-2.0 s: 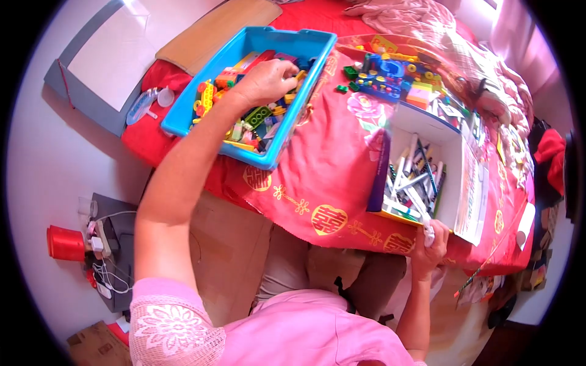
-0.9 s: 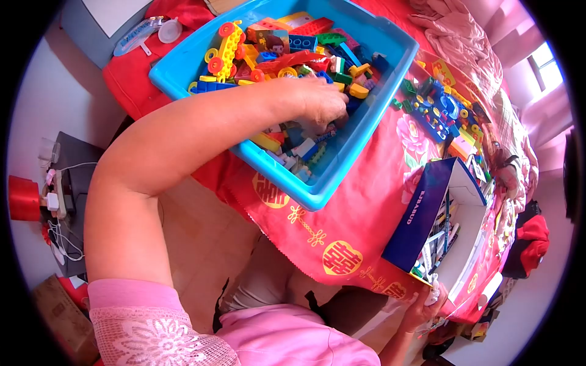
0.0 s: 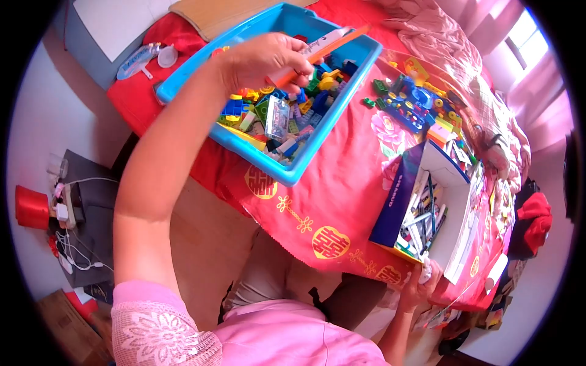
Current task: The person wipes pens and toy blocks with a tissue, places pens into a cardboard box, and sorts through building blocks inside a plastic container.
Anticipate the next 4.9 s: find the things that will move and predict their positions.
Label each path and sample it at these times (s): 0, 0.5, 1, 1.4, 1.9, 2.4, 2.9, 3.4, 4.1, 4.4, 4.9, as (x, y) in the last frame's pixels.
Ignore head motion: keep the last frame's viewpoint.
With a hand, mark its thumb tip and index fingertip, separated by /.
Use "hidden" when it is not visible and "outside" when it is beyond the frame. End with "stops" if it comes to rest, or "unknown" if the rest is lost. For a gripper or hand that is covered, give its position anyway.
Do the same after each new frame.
cardboard shoebox: (427, 206) (434, 216) (428, 208) (423, 205) (422, 204) (423, 204) (422, 203) (429, 208) stops
orange pencil and white marker: (320, 51) (428, 226) stops
black and white patterned pens: hidden hidden hidden hidden hidden hidden (238, 72) (346, 24) (429, 195) stops
yellow toy car base with red wheels: (218, 71) (218, 71) (218, 71) (218, 71) (217, 86) (283, 101) stops
left hand: (314, 67)/(318, 63) (455, 218)/(452, 185) (250, 73)/(243, 69) (313, 59)/(317, 45) (236, 64)/(226, 59) (236, 77)/(229, 81) (245, 72)/(244, 78) (364, 15)/(367, 25) (262, 44)/(259, 47) (234, 72)/(231, 75) (236, 62)/(234, 63)

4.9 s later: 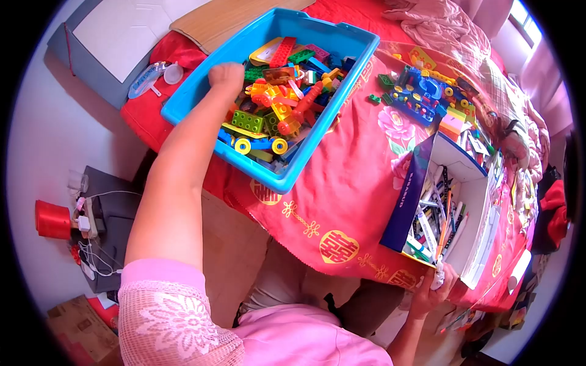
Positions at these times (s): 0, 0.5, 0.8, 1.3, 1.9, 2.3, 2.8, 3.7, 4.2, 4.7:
cardboard shoebox: (440, 203) (441, 206) (441, 206) (437, 204) (435, 201) (434, 203) (433, 203) (433, 204) (442, 203) (448, 212)
blue toy car base with yellow wheels: (260, 144) (260, 144) (260, 144) (260, 144) (260, 144) (260, 144) (272, 104) (244, 140) stops
white picture card: hidden hidden hidden (293, 140) (293, 140) (293, 140) (293, 140) (293, 140) (293, 140) (289, 65)
left hand: (235, 73)/(234, 74) (446, 121)/(445, 116) (382, 92)/(384, 81) (257, 91)/(268, 69) (257, 99)/(264, 87) (239, 123)/(258, 105) (251, 111)/(257, 94) (273, 132)/(274, 131) (274, 137)/(271, 137) (273, 70)/(269, 76)

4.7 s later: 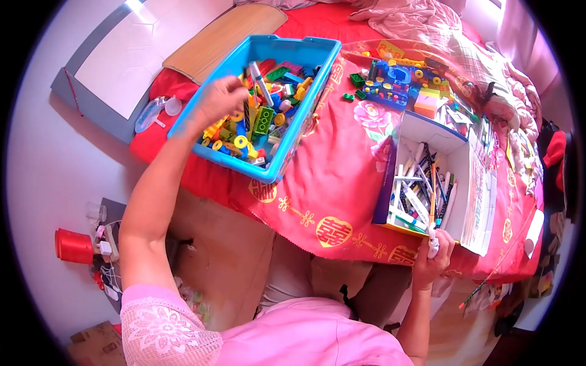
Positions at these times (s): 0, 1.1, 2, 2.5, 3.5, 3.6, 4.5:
cardboard shoebox: (427, 179) (427, 178) (427, 176) (417, 174) stops
left hand: (248, 91)/(247, 95) (300, 100)/(291, 102) (290, 44)/(295, 34) (287, 121)/(294, 104) (284, 87)/(288, 80) (282, 88)/(283, 82) (260, 71)/(258, 65)

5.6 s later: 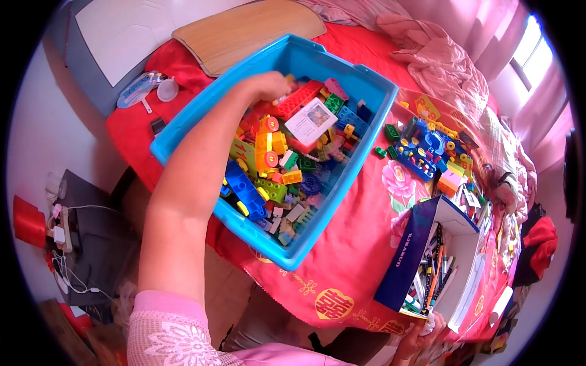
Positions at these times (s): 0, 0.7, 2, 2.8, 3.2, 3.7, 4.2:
cardboard shoebox: (430, 259) (430, 259) (433, 259) (432, 261) (430, 261) (430, 258) (441, 275)
yellow toy car base with red wheels: hidden hidden hidden (217, 153) (214, 124) (234, 129) hidden
yellow-edged picture board: hidden (280, 75) (282, 88) (282, 88) (282, 88) (282, 88) hidden
left hand: (291, 87)/(287, 97) (277, 80)/(282, 75) (285, 110)/(277, 111) (232, 152)/(234, 132) (217, 121)/(218, 111) (245, 117)/(245, 99) (333, 246)/(342, 229)
right hand: (423, 320)/(433, 316) (423, 320)/(431, 316) (424, 320)/(432, 316) (424, 321)/(433, 317) (423, 321)/(432, 317) (424, 319)/(432, 315) (431, 328)/(445, 320)

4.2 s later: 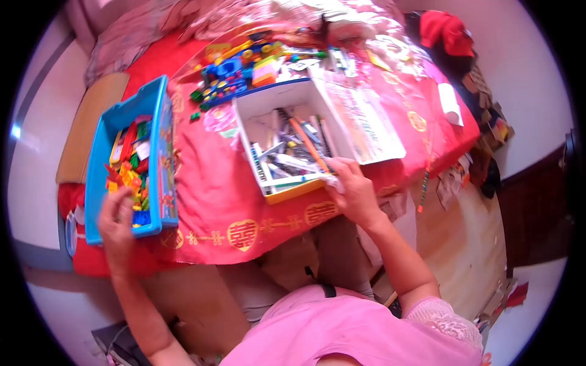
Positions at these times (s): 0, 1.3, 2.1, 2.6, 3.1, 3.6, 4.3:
cardboard shoebox: (295, 139) (364, 162) (414, 97) stops
crumpled white tissue: (333, 182) (444, 203) (462, 126) (473, 144) (368, 154) (274, 130) (277, 119)
left hand: (130, 201)/(130, 191) (335, 218)/(328, 198) (406, 111)/(399, 106) (364, 106)/(360, 104) (286, 168)/(288, 173) (248, 123)/(252, 121) (248, 116)/(256, 120)
right hand: (331, 182)/(330, 166) (454, 178)/(445, 181) (470, 107)/(463, 112) (478, 128)/(474, 133) (363, 152)/(364, 147) (269, 134)/(276, 130) (274, 122)/(275, 116)

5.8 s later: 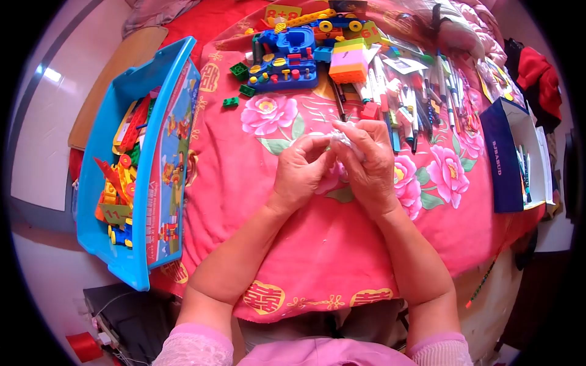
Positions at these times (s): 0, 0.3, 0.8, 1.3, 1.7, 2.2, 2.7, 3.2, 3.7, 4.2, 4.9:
crumpled white tissue: (342, 146) (357, 135) (362, 146) (342, 153) (359, 147) (360, 143) (335, 163) (332, 169) (341, 163) (342, 160) (321, 167)
small light green block: hidden (326, 132) (328, 133) (334, 141) (343, 149) (326, 132) (327, 127) (331, 127) (330, 132) (333, 140) (315, 124)
left hand: (333, 149)/(334, 136) (328, 145)/(325, 133) (323, 138)/(332, 135) (325, 143)/(336, 137) (331, 150)/(341, 141) (322, 138)/(325, 134) (320, 138)/(320, 140) (313, 135)/(316, 134) (324, 139)/(329, 132) (331, 146)/(327, 140) (310, 135)/(307, 118)
right hand: (338, 146)/(341, 124) (357, 129)/(367, 111) (378, 119)/(363, 124) (347, 141)/(348, 120) (362, 131)/(363, 123) (361, 132)/(365, 121) (338, 149)/(340, 130) (336, 149)/(343, 139) (341, 144)/(349, 133) (345, 143)/(348, 130) (318, 176)/(319, 149)

